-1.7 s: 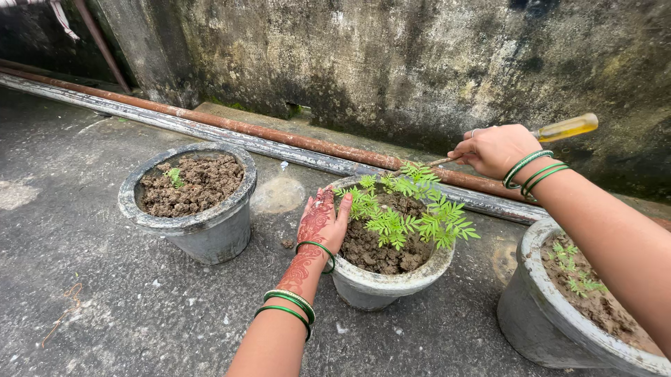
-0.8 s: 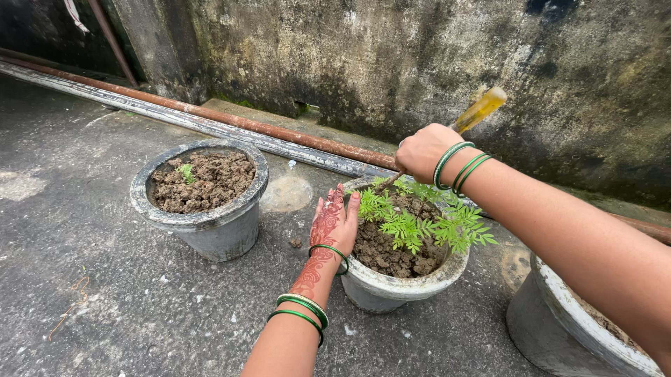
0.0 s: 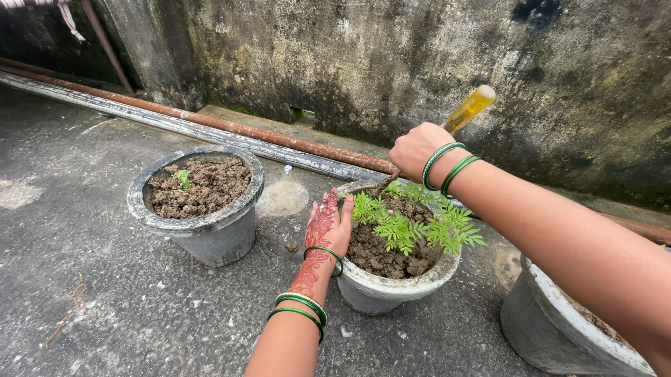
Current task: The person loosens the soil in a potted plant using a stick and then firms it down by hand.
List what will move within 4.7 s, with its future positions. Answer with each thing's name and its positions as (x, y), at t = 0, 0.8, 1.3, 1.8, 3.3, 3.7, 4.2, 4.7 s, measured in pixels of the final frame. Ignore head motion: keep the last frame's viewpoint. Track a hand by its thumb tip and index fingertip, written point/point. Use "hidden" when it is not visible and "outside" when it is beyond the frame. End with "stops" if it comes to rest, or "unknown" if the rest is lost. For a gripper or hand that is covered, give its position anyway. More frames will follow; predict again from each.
long screwdriver with yellow handle: (460, 117) (433, 113) (438, 99) (503, 142) (547, 128) (629, 245) (662, 273) (668, 246)
left hand: (353, 201)/(331, 190) (352, 200)/(332, 190) (352, 201)/(332, 190) (354, 203)/(333, 191) (354, 208)/(336, 199) (354, 218)/(333, 205) (373, 217)/(346, 201) (386, 228)/(356, 200)
right hand: (411, 162)/(418, 163) (394, 163)/(401, 165) (392, 155)/(402, 156) (442, 185)/(443, 184) (464, 177)/(468, 179) (495, 209)/(487, 202) (517, 248)/(518, 241) (536, 262)/(527, 260)

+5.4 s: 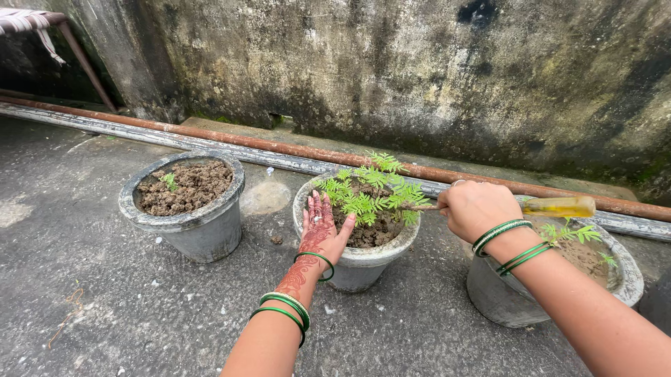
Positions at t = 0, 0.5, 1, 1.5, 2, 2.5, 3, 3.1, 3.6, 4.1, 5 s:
long screwdriver with yellow handle: (539, 207) (552, 212) (538, 211) (507, 195) (483, 168) (451, 112) (385, 128) (358, 149) (439, 120) (516, 119) (506, 217)
left hand: (355, 217)/(322, 193) (363, 246)/(324, 194) (364, 247)/(326, 196) (363, 247)/(325, 197) (365, 248)/(327, 197) (365, 246)/(325, 196) (365, 246)/(326, 196) (366, 245)/(329, 197) (365, 248)/(322, 198) (368, 247)/(323, 197) (346, 250)/(300, 207)
right hand: (449, 211)/(445, 209) (457, 218)/(455, 216) (450, 221)/(449, 219) (430, 202)/(424, 199) (411, 199)/(402, 199) (404, 166)/(405, 164) (358, 191)/(360, 179) (333, 199)/(340, 198) (395, 173)/(392, 175) (422, 153)/(418, 149) (418, 233)/(429, 233)

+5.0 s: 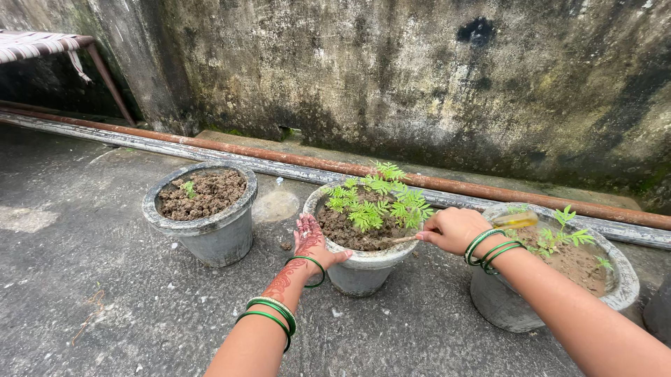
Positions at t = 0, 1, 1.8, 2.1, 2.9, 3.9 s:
long screwdriver with yellow handle: (503, 222) (489, 193) (475, 182) (481, 251) (467, 223) (470, 236)
right hand: (420, 238)/(430, 238) (424, 226)/(429, 219) (422, 219)/(408, 221) (410, 252)/(399, 245) (410, 241)/(395, 232) (403, 238)/(397, 231)

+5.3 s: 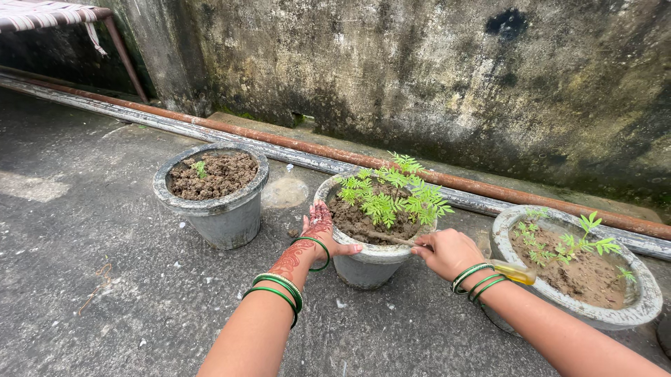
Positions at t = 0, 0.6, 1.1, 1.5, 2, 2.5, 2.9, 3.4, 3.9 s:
long screwdriver with yellow handle: (501, 269) (492, 297) (499, 246) (499, 269) (489, 286) (409, 247) (499, 241) (400, 227) (496, 256)
right hand: (416, 248)/(418, 243) (410, 248)/(418, 267) (415, 227)/(422, 229) (413, 246)/(420, 253) (417, 235)/(420, 251) (414, 244)/(422, 258) (411, 230)/(421, 230) (410, 230)/(418, 238) (405, 231)/(417, 233)

